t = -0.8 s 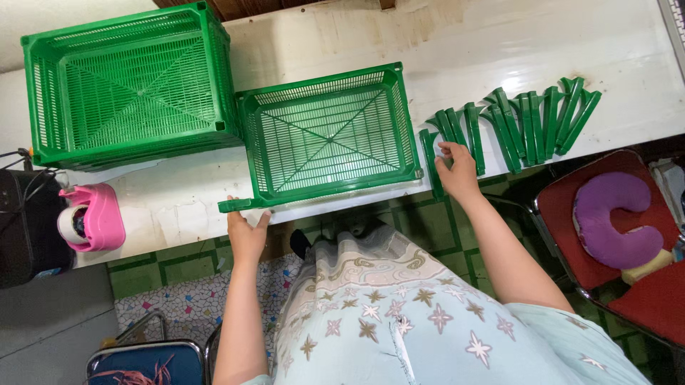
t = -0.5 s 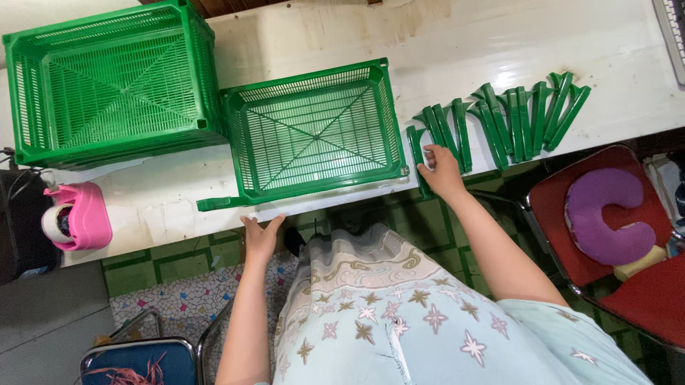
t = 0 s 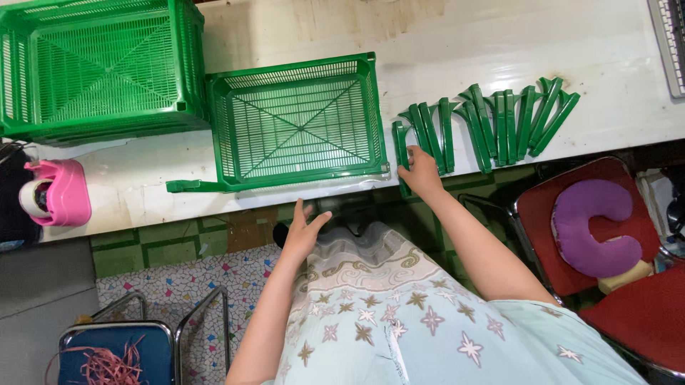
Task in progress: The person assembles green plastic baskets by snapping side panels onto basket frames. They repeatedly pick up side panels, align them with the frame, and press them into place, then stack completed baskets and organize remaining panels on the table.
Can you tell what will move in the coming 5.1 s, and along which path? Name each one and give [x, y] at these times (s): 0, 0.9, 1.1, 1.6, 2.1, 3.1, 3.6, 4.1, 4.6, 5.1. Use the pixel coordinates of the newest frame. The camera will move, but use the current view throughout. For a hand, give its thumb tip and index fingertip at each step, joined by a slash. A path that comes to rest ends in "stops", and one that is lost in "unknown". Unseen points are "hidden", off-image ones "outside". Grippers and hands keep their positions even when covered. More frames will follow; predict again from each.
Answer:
green plastic basket leg: [402, 157] [399, 186] [398, 195] [424, 183] [450, 146] [423, 151] stops
green plastic basket leg: [421, 133] [421, 133] [421, 133] [421, 133] [421, 133] [421, 133] [436, 119] [456, 118] [451, 114] [447, 154]
left hand: [327, 216]/[298, 200] [376, 232]/[378, 207] [373, 236]/[373, 212] [389, 223]/[405, 207] [428, 185]/[439, 176] [391, 182]/[395, 175] [392, 181]/[400, 174] [422, 169]/[422, 158] [440, 167]/[435, 143] [414, 183]/[420, 163]
right hand: [400, 169]/[409, 148] [400, 204]/[389, 172] [410, 201]/[392, 175] [490, 155]/[471, 137] [452, 162]/[451, 150] [435, 136]/[444, 126] [441, 139]/[444, 126] [450, 133]/[462, 130] [445, 135]/[456, 137] [471, 134]/[469, 127]

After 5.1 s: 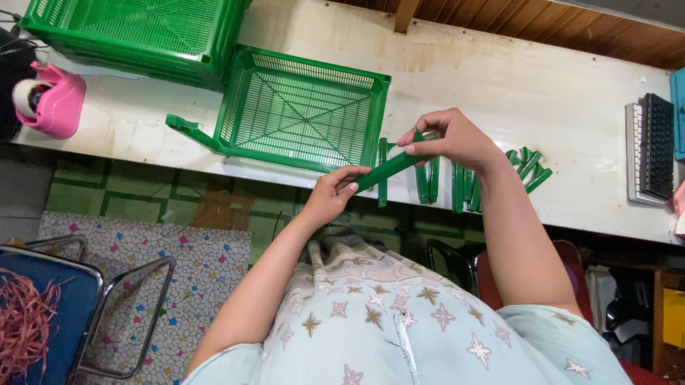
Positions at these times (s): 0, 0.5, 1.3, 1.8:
green plastic basket tray: [304, 115] [304, 115] [300, 130] [294, 144]
green plastic basket leg: [391, 168] [384, 157] [403, 211] [355, 276]
left hand: [357, 187]/[368, 170] [331, 185]/[330, 179] [340, 194]/[331, 190] [324, 221]/[313, 213]
right hand: [409, 148]/[409, 143] [399, 165]/[404, 153] [387, 186]/[390, 174] [373, 214]/[371, 199]

